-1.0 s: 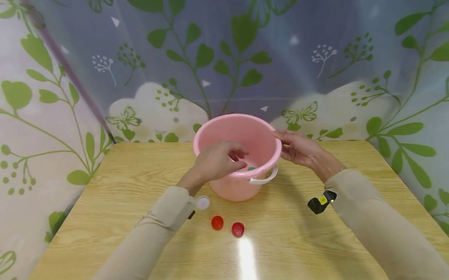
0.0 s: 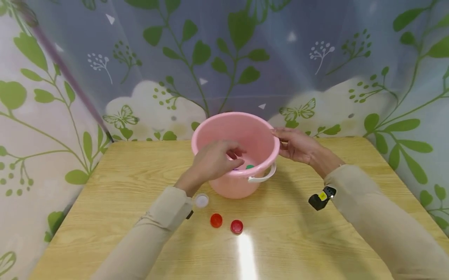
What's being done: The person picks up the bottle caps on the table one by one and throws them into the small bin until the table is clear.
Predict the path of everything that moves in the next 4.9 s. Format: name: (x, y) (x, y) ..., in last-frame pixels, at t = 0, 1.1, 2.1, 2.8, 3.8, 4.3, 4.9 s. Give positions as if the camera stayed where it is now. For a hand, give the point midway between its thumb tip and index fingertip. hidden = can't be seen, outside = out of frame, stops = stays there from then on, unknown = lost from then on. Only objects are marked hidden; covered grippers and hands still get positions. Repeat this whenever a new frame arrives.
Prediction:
white bottle cap: hidden (193, 179) (196, 177) (181, 162) (211, 125) (222, 135) (223, 138)
left hand: (244, 157) (185, 157) (198, 178) (186, 160) (219, 125) (231, 134) (231, 137)

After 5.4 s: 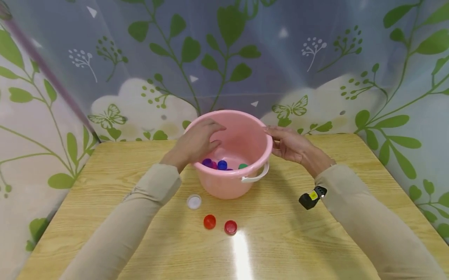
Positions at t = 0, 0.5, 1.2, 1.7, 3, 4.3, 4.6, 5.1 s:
white bottle cap: (219, 149) (223, 161) stops
white bottle cap: (194, 201) (194, 201) (194, 201) (194, 201) (198, 205) (190, 124) (212, 133) (222, 149)
left hand: (224, 136) (223, 129) (177, 124) (191, 172) (200, 203) (200, 126) (220, 134) (230, 150)

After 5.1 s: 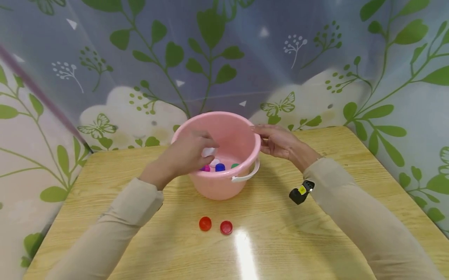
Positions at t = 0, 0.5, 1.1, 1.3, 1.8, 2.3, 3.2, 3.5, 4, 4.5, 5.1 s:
bright red bottle cap: (205, 224) (205, 224) (205, 224) (205, 224) (205, 224) (205, 224) (206, 224) (206, 225) (207, 225) (191, 207) (154, 154)
left hand: (218, 151) (216, 154) (215, 156) (215, 152) (208, 141) (204, 186) (211, 220) (209, 220) (210, 221) (196, 205) (160, 154)

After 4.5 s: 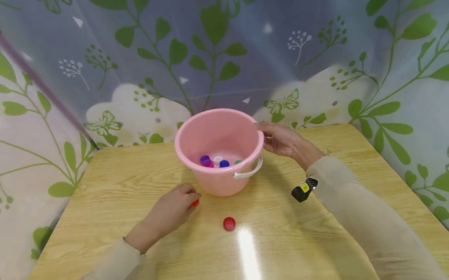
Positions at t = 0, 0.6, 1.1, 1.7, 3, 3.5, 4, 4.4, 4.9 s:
bright red bottle cap: (194, 203) (158, 151) (194, 125) (203, 130) (217, 157) stops
left hand: (200, 201) (164, 151) (199, 127) (209, 131) (183, 112) (173, 156) (194, 191) (218, 211) (233, 222)

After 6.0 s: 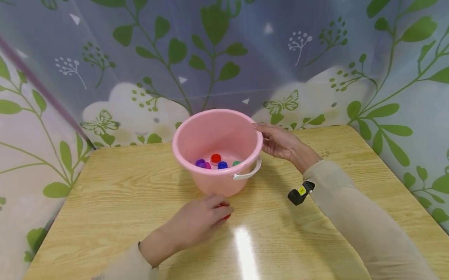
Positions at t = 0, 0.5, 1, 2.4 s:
dark red bottle cap: (225, 212) (207, 157) (211, 147) hidden
left hand: (230, 213) (216, 159) (218, 150) (218, 150)

